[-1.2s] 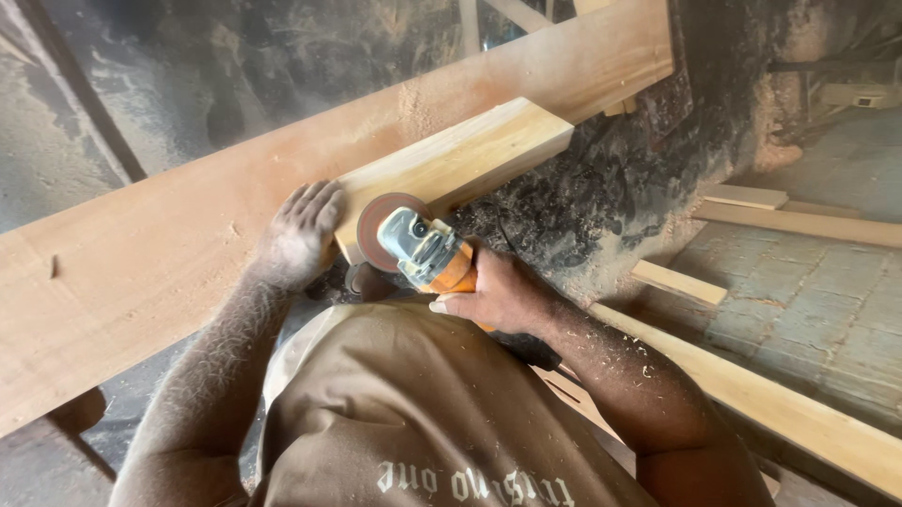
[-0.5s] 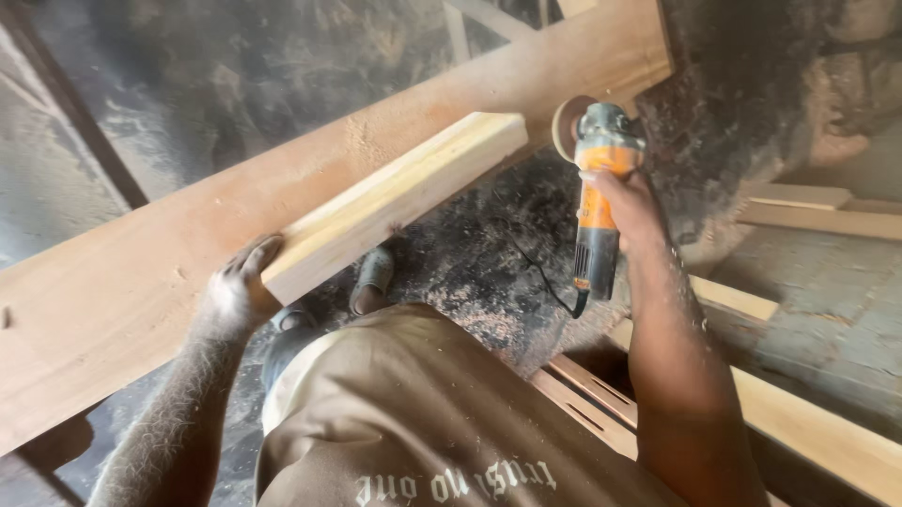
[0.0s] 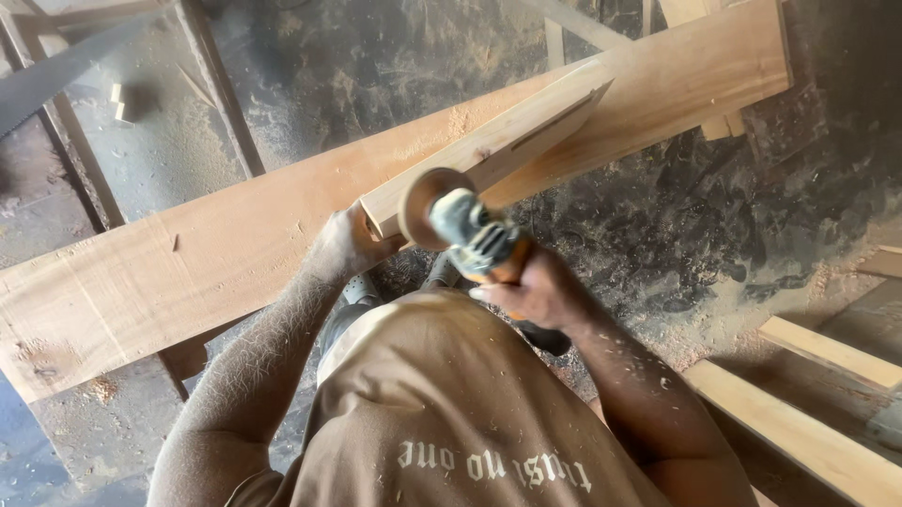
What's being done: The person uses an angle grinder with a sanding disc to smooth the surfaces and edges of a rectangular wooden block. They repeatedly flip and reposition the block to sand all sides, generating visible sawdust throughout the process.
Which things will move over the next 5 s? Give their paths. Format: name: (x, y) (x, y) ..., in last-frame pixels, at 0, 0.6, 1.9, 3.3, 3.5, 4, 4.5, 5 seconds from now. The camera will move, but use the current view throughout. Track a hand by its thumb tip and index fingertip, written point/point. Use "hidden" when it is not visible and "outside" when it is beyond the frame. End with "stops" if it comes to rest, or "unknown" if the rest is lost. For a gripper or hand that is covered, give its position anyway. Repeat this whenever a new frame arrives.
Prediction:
orange angle grinder with sanding disc: (493, 256) (559, 200) (614, 264) (513, 241) (452, 261) (515, 217) (604, 153) (548, 262)
pale wooden block with slots: (486, 149) (453, 170) (416, 192) (440, 157) (434, 154) (414, 164) (409, 190) (457, 188)
left hand: (408, 241)/(380, 212) (379, 250)/(355, 230) (408, 247)/(421, 182) (363, 245)/(340, 199) (361, 255)/(325, 201) (353, 254)/(325, 209) (341, 281)/(318, 240) (347, 245)/(358, 193)
right hand: (481, 288)/(474, 263) (541, 217)/(540, 196) (614, 253)/(611, 240) (505, 274)/(493, 240) (449, 304)/(442, 274) (500, 239)/(491, 206) (595, 138)/(596, 128) (542, 289)/(526, 266)

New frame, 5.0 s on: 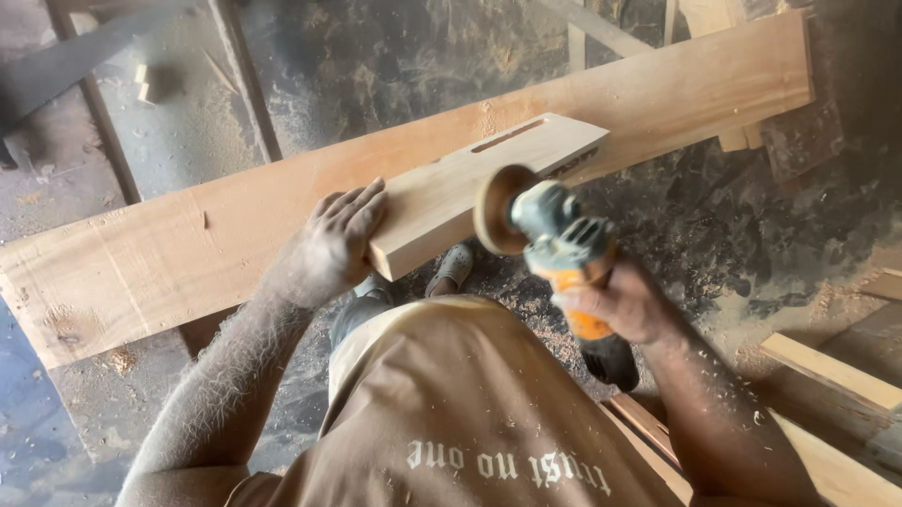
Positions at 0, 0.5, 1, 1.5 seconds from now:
orange angle grinder with sanding disc: (571, 268) (482, 297) (634, 218) (639, 250)
pale wooden block with slots: (479, 190) (431, 198) (439, 210) (416, 193)
left hand: (368, 244)/(382, 192) (335, 251)/(348, 208) (316, 236)/(341, 227) (377, 272)/(380, 196)
right hand: (563, 295)/(547, 271) (467, 333)/(461, 301) (626, 204)/(622, 201) (658, 236)/(645, 228)

